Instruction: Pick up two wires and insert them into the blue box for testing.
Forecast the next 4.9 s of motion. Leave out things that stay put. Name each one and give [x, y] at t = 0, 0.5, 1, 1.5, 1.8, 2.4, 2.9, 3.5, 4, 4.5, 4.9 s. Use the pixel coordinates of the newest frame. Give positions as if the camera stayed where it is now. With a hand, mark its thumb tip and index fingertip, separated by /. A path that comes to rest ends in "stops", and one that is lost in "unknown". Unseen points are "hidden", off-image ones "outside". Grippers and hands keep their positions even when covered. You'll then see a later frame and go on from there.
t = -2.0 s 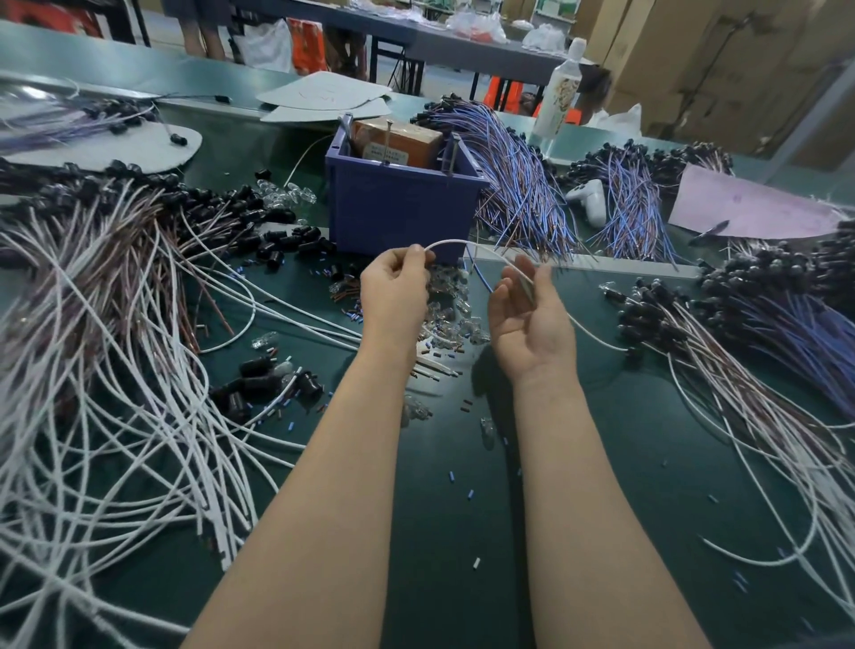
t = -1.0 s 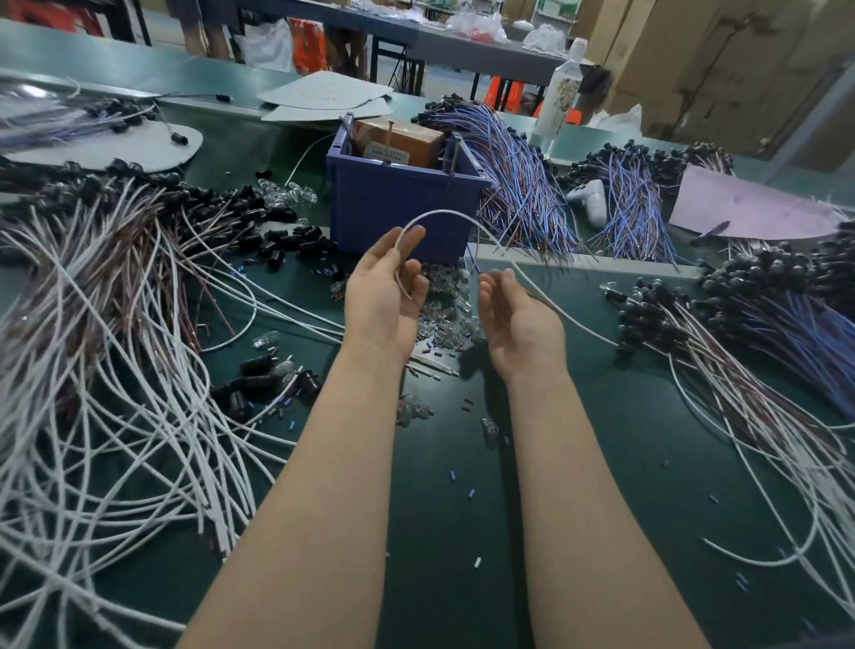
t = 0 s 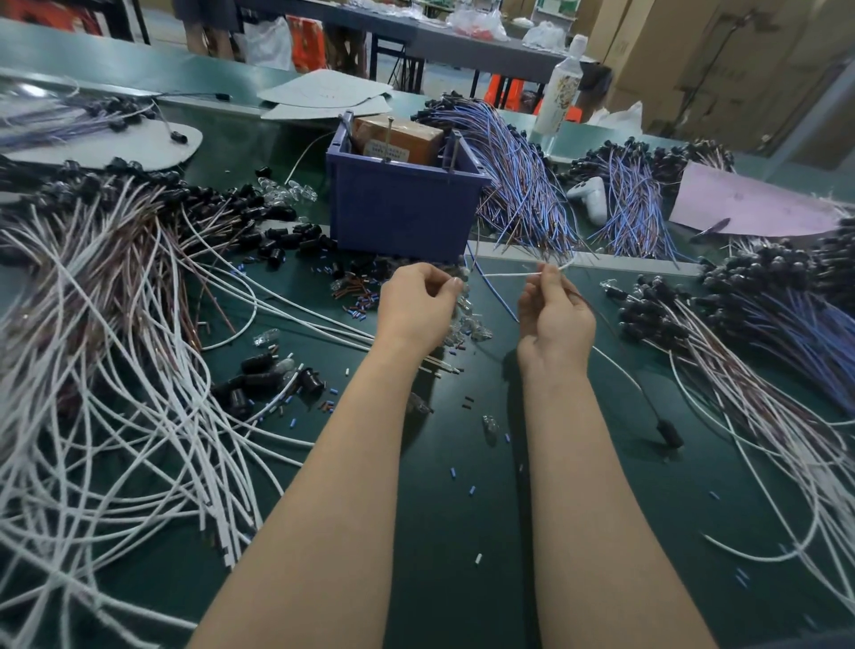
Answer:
white and brown wire pair with black bulb socket: [548, 269] [538, 263] [533, 259] [544, 263] [543, 258] [526, 257] [464, 258] [429, 244] [424, 299] [431, 289] [424, 294]
left hand: [455, 275]/[456, 284] [460, 258]/[472, 279] [464, 272]/[470, 285] [478, 275]/[476, 293] [452, 249]/[457, 269] [500, 265]/[513, 265] [432, 247]/[446, 259] [417, 182]/[431, 203] [382, 189]/[397, 192] [392, 197]/[403, 198] [377, 185]/[384, 179]
right hand: [540, 266]/[536, 268] [522, 260]/[515, 261] [518, 261]/[510, 261] [532, 262]/[524, 262] [528, 258]/[524, 257] [501, 256]/[496, 253] [444, 256]/[433, 275] [434, 199]/[421, 202] [499, 199]/[485, 193] [518, 199]/[514, 185] [470, 194]/[468, 180]

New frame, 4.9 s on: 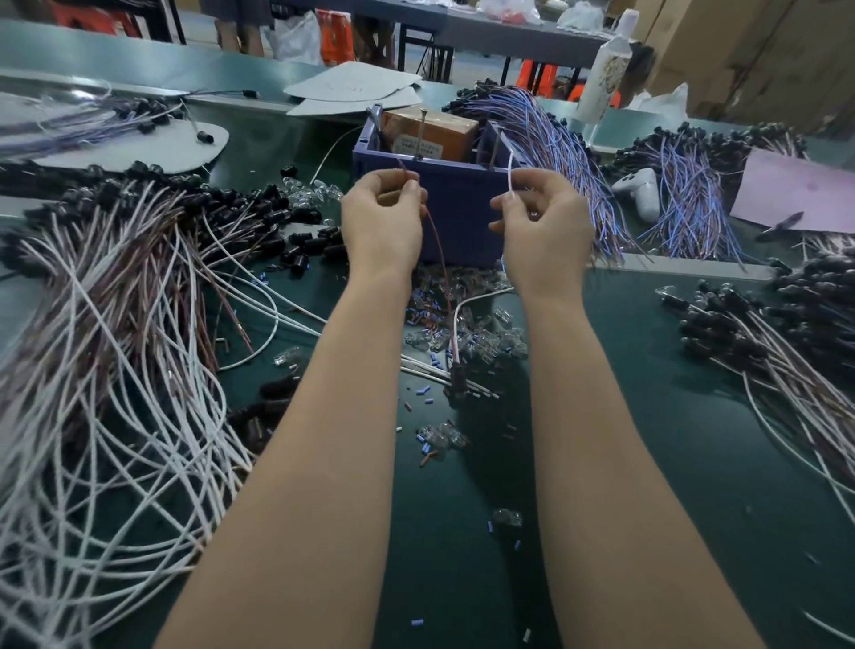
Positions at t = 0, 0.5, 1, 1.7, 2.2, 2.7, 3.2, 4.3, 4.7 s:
white and brown wire pair with black bulb socket: [458, 306] [455, 306] [453, 304] [451, 304] [452, 304] [452, 305] [451, 304] [442, 305] [441, 304]
left hand: [408, 186]/[415, 178] [412, 176]/[422, 182] [414, 172]/[424, 176] [419, 168]/[427, 172] [420, 173]/[429, 173] [424, 171]/[433, 171] [421, 173]/[430, 174] [486, 209]/[497, 217] [492, 212]/[511, 218]
right hand: [513, 194]/[511, 178] [503, 207]/[494, 190] [500, 212]/[488, 196] [499, 212]/[489, 192] [498, 211]/[490, 190] [502, 206]/[496, 187] [494, 208]/[487, 185] [497, 189]/[491, 182] [511, 185]/[502, 177]

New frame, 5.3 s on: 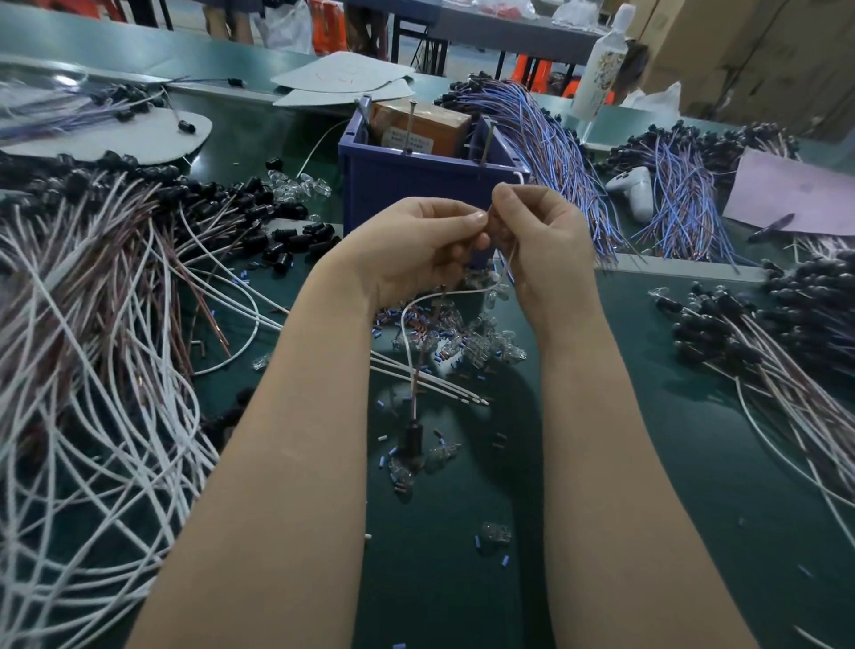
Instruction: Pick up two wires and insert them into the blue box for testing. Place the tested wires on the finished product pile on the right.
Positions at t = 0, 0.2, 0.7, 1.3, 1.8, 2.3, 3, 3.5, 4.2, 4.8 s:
white and brown wire pair with black bulb socket: [421, 300] [430, 295] [428, 261] [420, 273] [421, 271] [421, 271] [420, 271] [415, 318] [410, 270] [342, 285]
left hand: [485, 224]/[498, 232] [483, 230]/[490, 243] [425, 186]/[437, 194] [410, 185]/[418, 194] [413, 186]/[424, 193] [417, 187]/[428, 194] [416, 190]/[427, 197] [484, 221]/[512, 221] [373, 158]/[383, 176] [508, 265]/[504, 266]
right hand: [496, 194]/[497, 200] [512, 187]/[506, 196] [549, 174]/[550, 152] [509, 192]/[496, 181] [490, 200]/[485, 181] [483, 205]/[483, 176] [481, 205]/[480, 179] [466, 163]/[448, 153] [407, 396]/[423, 386] [479, 266]/[452, 291]

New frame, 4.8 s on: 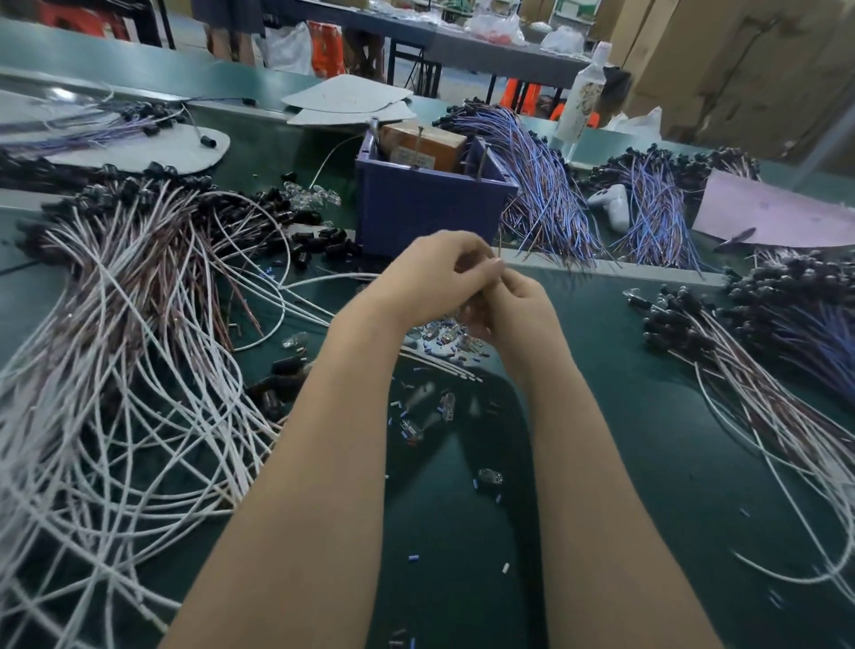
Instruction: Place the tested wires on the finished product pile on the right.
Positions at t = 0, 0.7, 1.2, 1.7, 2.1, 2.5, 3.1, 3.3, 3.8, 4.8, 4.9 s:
white and brown wire pair with black bulb socket: [361, 277] [351, 297] [347, 290] [343, 291] [310, 277] [317, 290] [313, 293] [307, 298] [315, 294] stops
left hand: [500, 261]/[497, 263] [470, 282]/[471, 288] [470, 279]/[465, 286] [476, 277]/[468, 285] [438, 246]/[431, 256] [442, 259]/[445, 262] [433, 251]/[436, 256] [427, 253]/[430, 256] [416, 251]/[423, 240] [415, 258]/[424, 249] [413, 254]/[425, 239]
right hand: [476, 262]/[453, 284] [478, 270]/[475, 301] [481, 264]/[476, 296] [490, 262]/[481, 291] [497, 286]/[492, 291] [455, 439]/[488, 407] [449, 327]/[450, 317] [434, 301]/[455, 295] [375, 435]/[418, 426] [395, 387]/[419, 385] [399, 372]/[415, 356]

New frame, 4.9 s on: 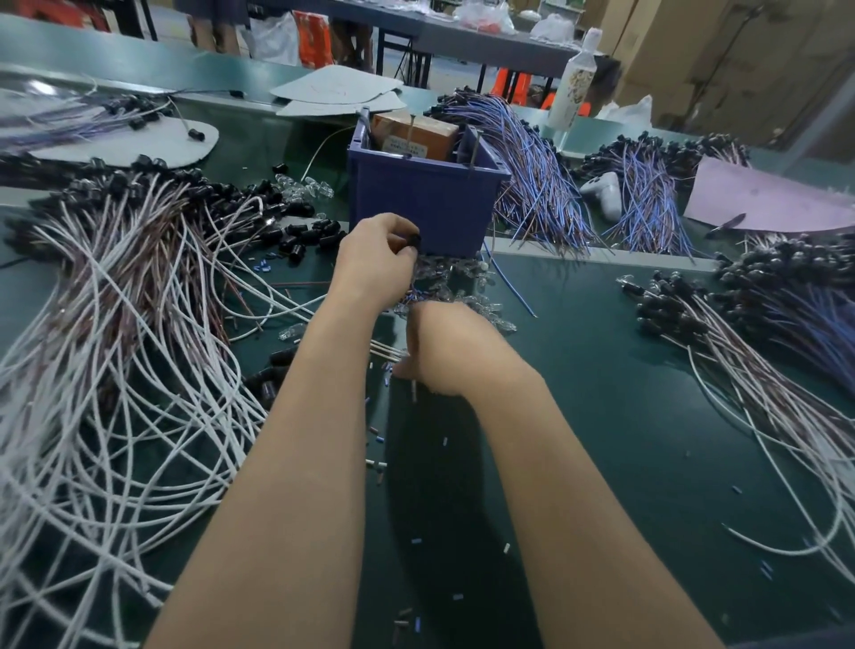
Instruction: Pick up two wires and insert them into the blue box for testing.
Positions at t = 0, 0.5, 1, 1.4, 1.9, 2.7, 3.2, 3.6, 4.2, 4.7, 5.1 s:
white and brown wire pair with black bulb socket: [315, 290] [320, 289] [326, 292] [328, 283] [334, 290] [438, 228] [433, 203] [443, 198] [445, 212] [451, 213] [453, 212]
left hand: [408, 244]/[420, 229] [418, 248]/[429, 232] [433, 259]/[454, 246] [452, 255]/[462, 245] [454, 261]/[458, 258] [514, 227]/[495, 287] [385, 167]/[422, 186] [419, 169]/[446, 196] [331, 161]/[363, 170] [362, 196]/[372, 187] [370, 204]/[373, 182]
right hand: [397, 362]/[412, 346] [461, 239]/[463, 231] [461, 244]/[456, 239] [475, 243]/[468, 239] [466, 253]/[467, 255] [523, 248]/[520, 249] [597, 263]/[588, 267] [461, 197]/[433, 235] [516, 205]/[500, 221] [518, 205]/[513, 203] [506, 202]/[510, 204]

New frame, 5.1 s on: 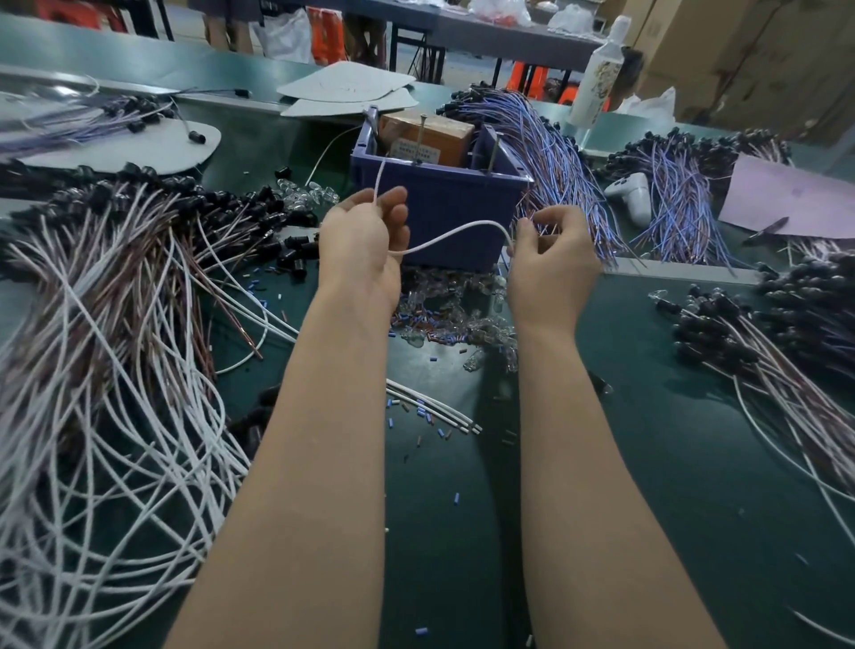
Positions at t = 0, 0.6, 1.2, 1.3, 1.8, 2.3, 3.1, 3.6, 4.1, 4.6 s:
white and brown wire pair with black bulb socket: [468, 225] [463, 200] [463, 193] [463, 193] [469, 188] [467, 184] [464, 211] [459, 202] [459, 201] [553, 162]
left hand: [374, 216]/[378, 192] [378, 222]/[391, 202] [390, 204]/[411, 212] [396, 205]/[416, 215] [410, 210]/[430, 217] [406, 207]/[425, 214] [380, 167]/[386, 182] [367, 167]/[371, 178] [371, 170]/[375, 179] [412, 157]/[434, 181]
right hand: [528, 213]/[532, 215] [517, 219]/[507, 204] [498, 221]/[481, 201] [497, 221]/[480, 201] [493, 222]/[474, 203] [491, 221]/[472, 202] [485, 221]/[470, 203] [483, 222]/[469, 202] [484, 224]/[467, 204] [584, 171]/[557, 193]

